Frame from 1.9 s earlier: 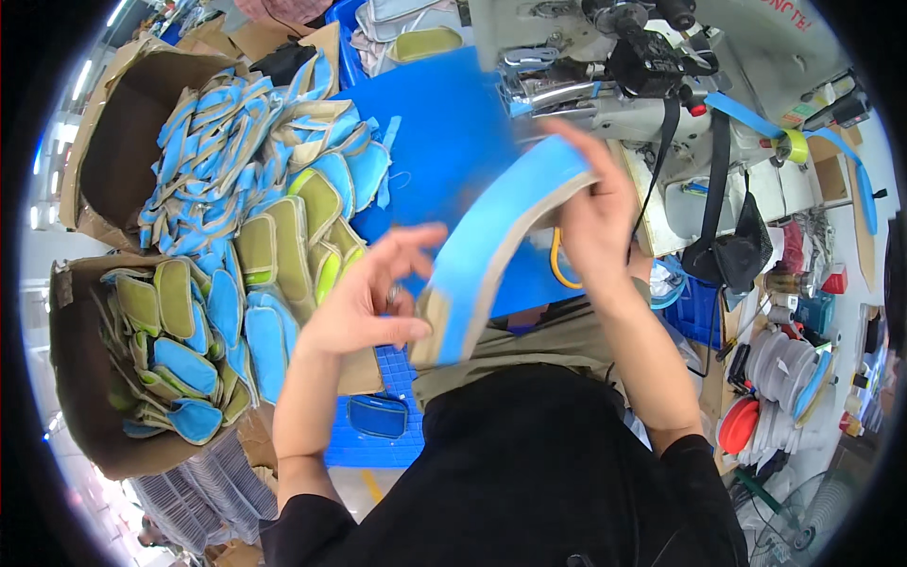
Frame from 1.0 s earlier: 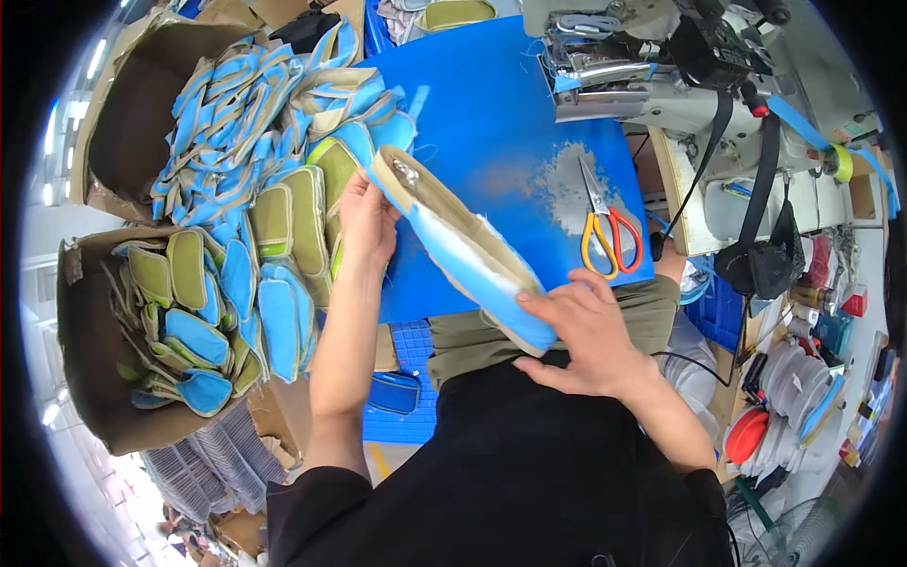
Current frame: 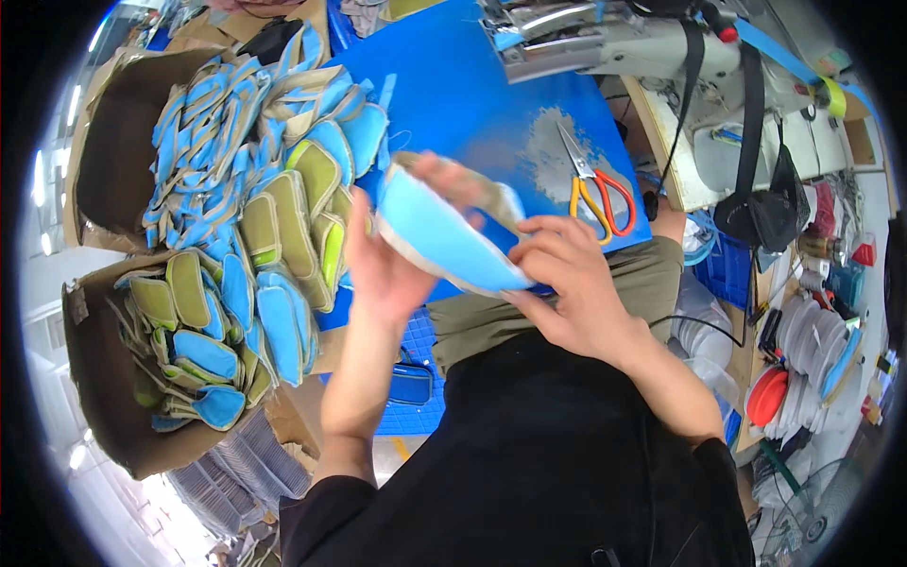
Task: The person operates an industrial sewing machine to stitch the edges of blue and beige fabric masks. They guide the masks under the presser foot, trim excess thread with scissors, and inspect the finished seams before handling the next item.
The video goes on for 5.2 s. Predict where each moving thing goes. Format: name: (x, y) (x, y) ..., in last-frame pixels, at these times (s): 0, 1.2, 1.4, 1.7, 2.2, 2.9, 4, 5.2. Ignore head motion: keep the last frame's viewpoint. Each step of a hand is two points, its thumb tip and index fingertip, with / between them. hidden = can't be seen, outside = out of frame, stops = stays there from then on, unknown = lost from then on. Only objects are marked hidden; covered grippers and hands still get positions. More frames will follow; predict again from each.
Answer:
blue and beige zippered fabric loop: (446, 231) (463, 226) (462, 231) (459, 238) (472, 226) (491, 246) (466, 276) (445, 297)
green mesh fabric panel: (316, 172) (316, 172) (316, 172) (316, 172) (316, 172) (316, 172) (288, 201) (430, 222)
left hand: (362, 188)/(424, 159) (465, 218)/(378, 148) (463, 218)/(374, 151) (459, 220)/(376, 154) (464, 191)/(452, 165) (398, 241)/(391, 238) (245, 265)/(236, 245) (403, 234)/(392, 188)
right hand: (516, 295)/(524, 280) (514, 253)/(537, 252) (512, 254)/(537, 252) (508, 250)/(515, 241) (523, 248)/(532, 242) (530, 274)/(535, 271) (506, 315)/(502, 309) (489, 261)/(496, 250)

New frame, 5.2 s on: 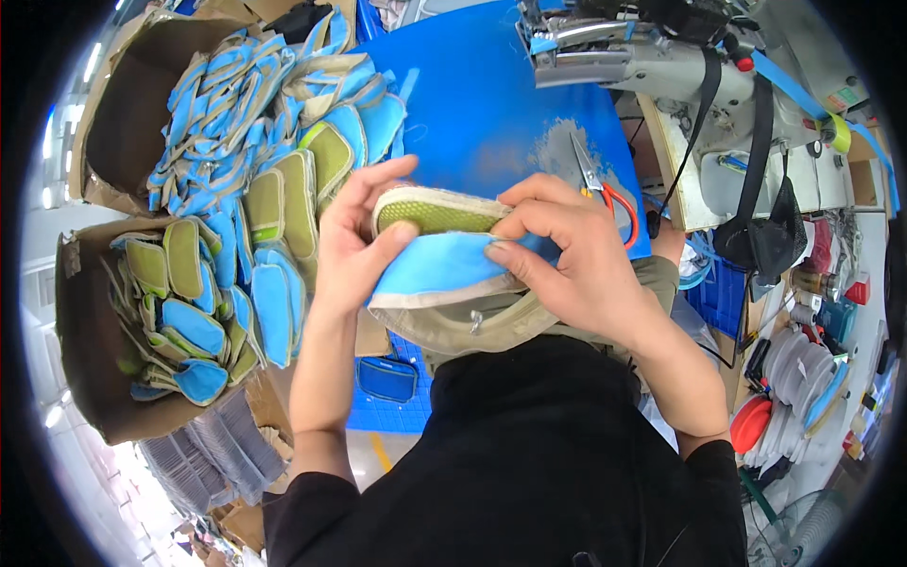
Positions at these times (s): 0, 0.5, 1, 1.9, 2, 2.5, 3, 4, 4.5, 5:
blue and beige zippered fabric loop: (453, 283) (485, 274) (496, 276) (485, 274) (486, 275) (485, 283) (479, 272) (486, 260) (507, 195) (513, 139)
green mesh fabric panel: (442, 213) (470, 200) (489, 195) (476, 219) (473, 216) (474, 239) (470, 247) (471, 219) (573, 261) (566, 227)
left hand: (419, 217)/(413, 171) (449, 233)/(454, 220) (480, 257)/(495, 259) (455, 242)/(454, 226) (465, 234)/(459, 223) (452, 254)/(435, 247) (446, 256)/(422, 256) (451, 222)/(420, 220) (487, 105)/(468, 76) (508, 45)/(516, 5)
right hand: (501, 253)/(510, 243) (519, 256)/(526, 241) (519, 268)/(524, 257) (524, 272)/(529, 260) (525, 273)/(528, 261) (530, 272)/(552, 272) (527, 271)/(557, 276) (526, 260)/(523, 246) (536, 167)/(524, 163) (553, 101)/(534, 102)

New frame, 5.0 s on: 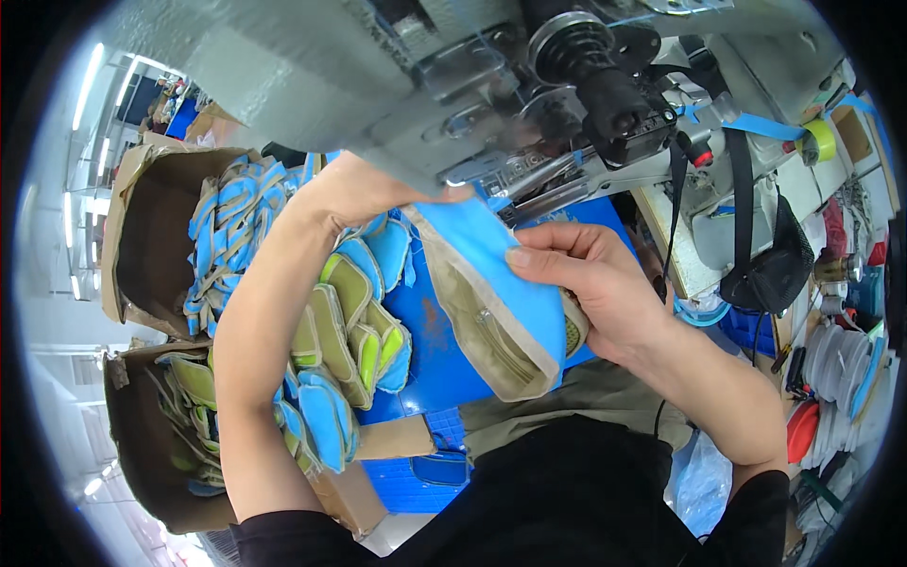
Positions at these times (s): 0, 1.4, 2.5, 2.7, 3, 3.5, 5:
blue and beige zippered fabric loop: (492, 295) (486, 268) (477, 234) (499, 293) (517, 308) (509, 325) (499, 253)
green mesh fabric panel: (572, 325) (556, 294) (522, 264) (545, 283) (543, 278) (541, 270) hidden
left hand: (470, 197)/(470, 140) (417, 134)/(402, 115) (482, 278)/(479, 260) (501, 308)/(534, 291) (533, 401)/(552, 388) (489, 245)/(473, 224) (500, 262)/(509, 235)
right hand: (516, 259)/(505, 252) (521, 215)/(511, 213) (545, 272)/(546, 242) (562, 331)/(546, 319) (570, 351)/(554, 375) (543, 395)/(540, 408) (517, 249)/(516, 235)

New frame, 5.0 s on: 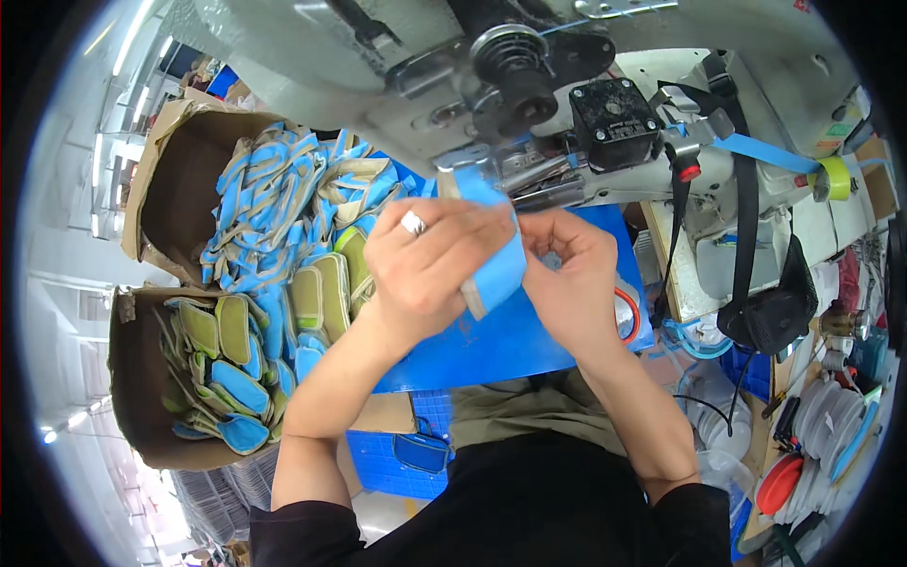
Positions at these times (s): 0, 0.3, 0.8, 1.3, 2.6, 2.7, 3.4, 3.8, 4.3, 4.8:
blue and beige zippered fabric loop: (492, 241) (479, 234) (482, 238) (489, 238) (476, 244) (476, 239) (488, 238) (493, 242) (484, 242) (472, 256)
left hand: (491, 249)/(500, 224) (484, 234)/(491, 213) (492, 252)/(489, 234) (490, 254)/(498, 241) (488, 209)/(482, 199) (498, 214)/(486, 200) (516, 215)/(504, 207) (517, 210)/(505, 196) (490, 207)/(488, 190) (459, 210)/(477, 215)
right hand: (511, 241)/(512, 228) (500, 224)/(508, 208) (495, 240)/(508, 223) (510, 246)/(516, 227) (498, 241)/(509, 218) (502, 243)/(511, 220) (515, 253)/(518, 224) (519, 252)/(517, 224) (513, 253)/(507, 234) (509, 281)/(510, 248)

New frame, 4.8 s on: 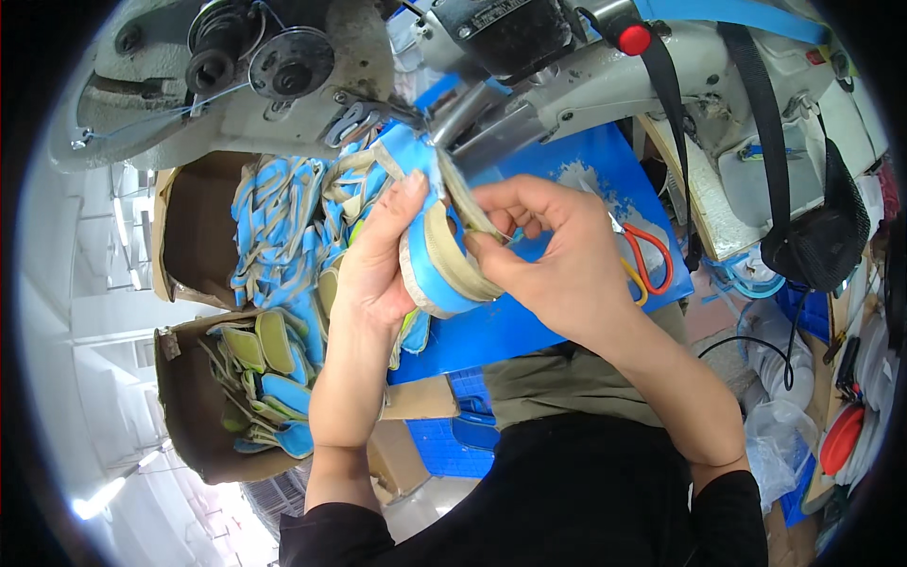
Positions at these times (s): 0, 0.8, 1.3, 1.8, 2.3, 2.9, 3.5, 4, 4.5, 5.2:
blue and beige zippered fabric loop: (432, 227) (444, 228) (409, 243) (445, 237) (446, 218) (381, 207) (445, 218) (444, 210) (429, 207) (442, 202)
green mesh fabric panel: (468, 198) (472, 199) (464, 226) hidden hidden (447, 192) hidden hidden hidden (463, 159)
left hand: (406, 181)/(431, 181) (450, 233)/(446, 208) (421, 214)/(422, 200) (474, 260)/(460, 216) (457, 220)/(443, 178) (365, 157)/(388, 161) (448, 218)/(442, 190) (435, 206)/(431, 182) (429, 178)/(443, 161) (456, 185)/(439, 151)
right hand: (481, 246)/(476, 209) (481, 244)/(476, 209) (474, 237)/(466, 198) (482, 232)/(469, 200) (464, 200)/(457, 169) (457, 202)/(456, 179) (475, 203)/(472, 189) (469, 191)/(469, 164) (459, 191)/(464, 163) (481, 198)/(478, 181)

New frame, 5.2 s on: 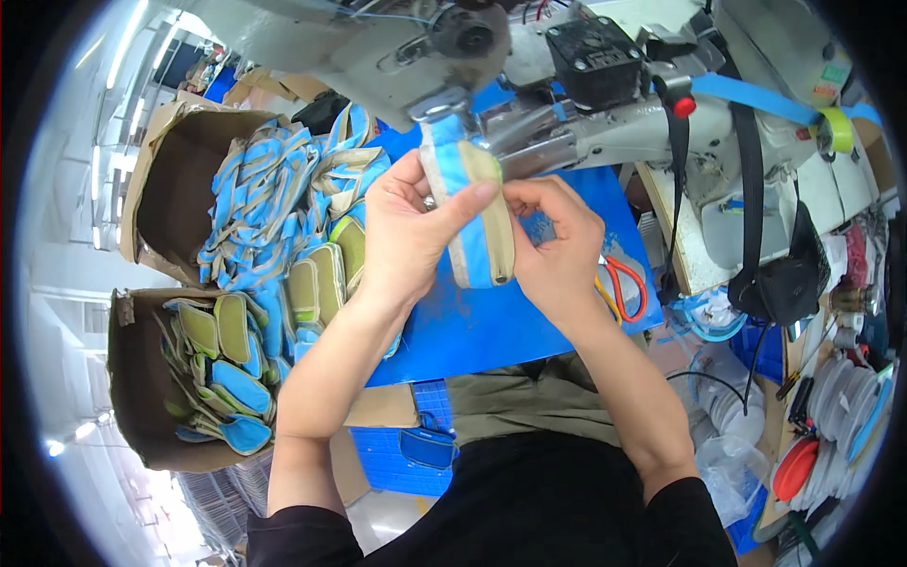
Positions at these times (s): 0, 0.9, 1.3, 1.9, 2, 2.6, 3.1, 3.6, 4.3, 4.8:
blue and beige zippered fabric loop: (468, 206) (482, 214) (484, 227) (463, 233) (443, 229) (478, 233) (473, 217) (470, 202) (465, 183) (444, 189)
green mesh fabric panel: (496, 170) (529, 251) (543, 288) (514, 236) (507, 227) (535, 264) (529, 237) (513, 201) (498, 191) (488, 185)
left hand: (490, 191)/(475, 158) (500, 178)/(467, 137) (512, 179)/(465, 129) (476, 218)/(472, 191) (431, 194)/(442, 180) (511, 243)/(513, 233) (503, 201)/(504, 193) (492, 171)/(490, 163) (491, 167)/(489, 160) (448, 169)/(462, 161)
right hand: (502, 209)/(506, 193) (507, 201)/(504, 181) (517, 208)/(509, 187) (513, 234)/(504, 206) (514, 249)/(507, 214) (529, 296)/(530, 276) (522, 275)/(524, 251) (508, 234)/(508, 215) (503, 197)/(502, 176) (492, 207)/(498, 190)

